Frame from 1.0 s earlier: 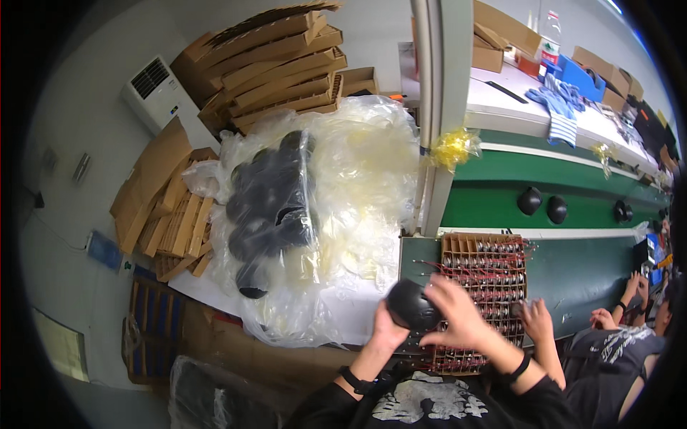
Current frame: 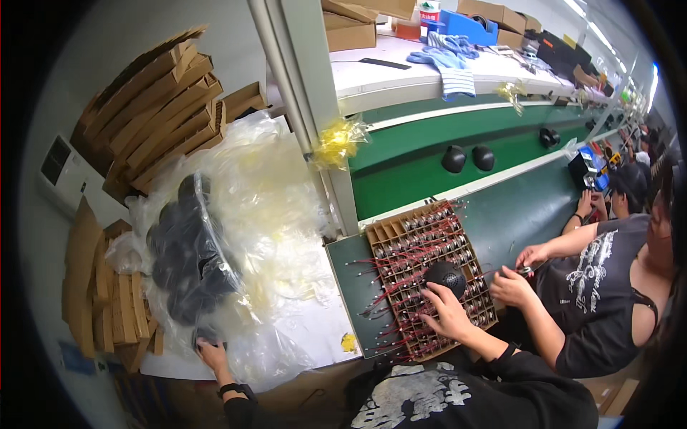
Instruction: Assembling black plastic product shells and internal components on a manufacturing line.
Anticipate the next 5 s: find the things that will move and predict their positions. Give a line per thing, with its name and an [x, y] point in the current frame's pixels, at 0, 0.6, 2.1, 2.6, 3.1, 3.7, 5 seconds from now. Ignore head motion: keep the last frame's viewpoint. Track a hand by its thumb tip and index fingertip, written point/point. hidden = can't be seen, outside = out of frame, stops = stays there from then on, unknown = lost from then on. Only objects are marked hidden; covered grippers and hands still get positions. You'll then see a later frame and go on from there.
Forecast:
black plastic dome shell: [445, 280] [588, 212] stops
black plastic dome shell: [206, 339] [359, 340] [357, 332] [436, 338] [483, 239] [565, 235] [565, 235]
black plastic dome shell: hidden hidden hidden hidden [440, 331] [369, 312] [396, 261]
left hand: [217, 337]/[202, 335] [330, 347]/[313, 333] [319, 333]/[312, 312] [360, 298]/[381, 293] [386, 295]/[407, 319] [332, 285]/[346, 299] [328, 300]/[339, 287]
right hand: [428, 314]/[431, 288] [376, 348]/[379, 293] [342, 176]/[363, 177] [436, 362]/[408, 307] [502, 234]/[479, 225] [427, 294]/[416, 270] [392, 290]/[386, 259]

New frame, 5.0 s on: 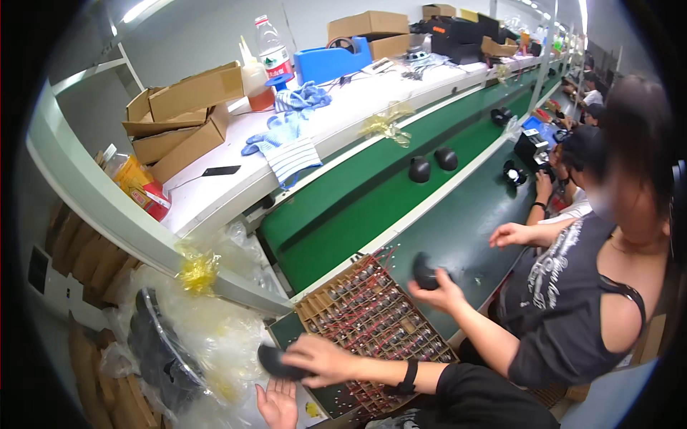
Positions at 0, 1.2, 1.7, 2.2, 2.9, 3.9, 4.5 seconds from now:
black plastic dome shell: [281, 363] [369, 218] stops
black plastic dome shell: hidden hidden hidden hidden [187, 380] outside [281, 412]
left hand: [261, 388]/[269, 374] [214, 387]/[196, 385] [198, 369]/[183, 360] [241, 282]/[225, 264] [181, 368]/[183, 358] outside [268, 417]/[257, 401]
right hand: [305, 376]/[284, 354] [316, 408]/[309, 396] [319, 419]/[315, 408] [325, 416]/[323, 405] [342, 412]/[337, 403] outside/[300, 422] outside/[304, 407]

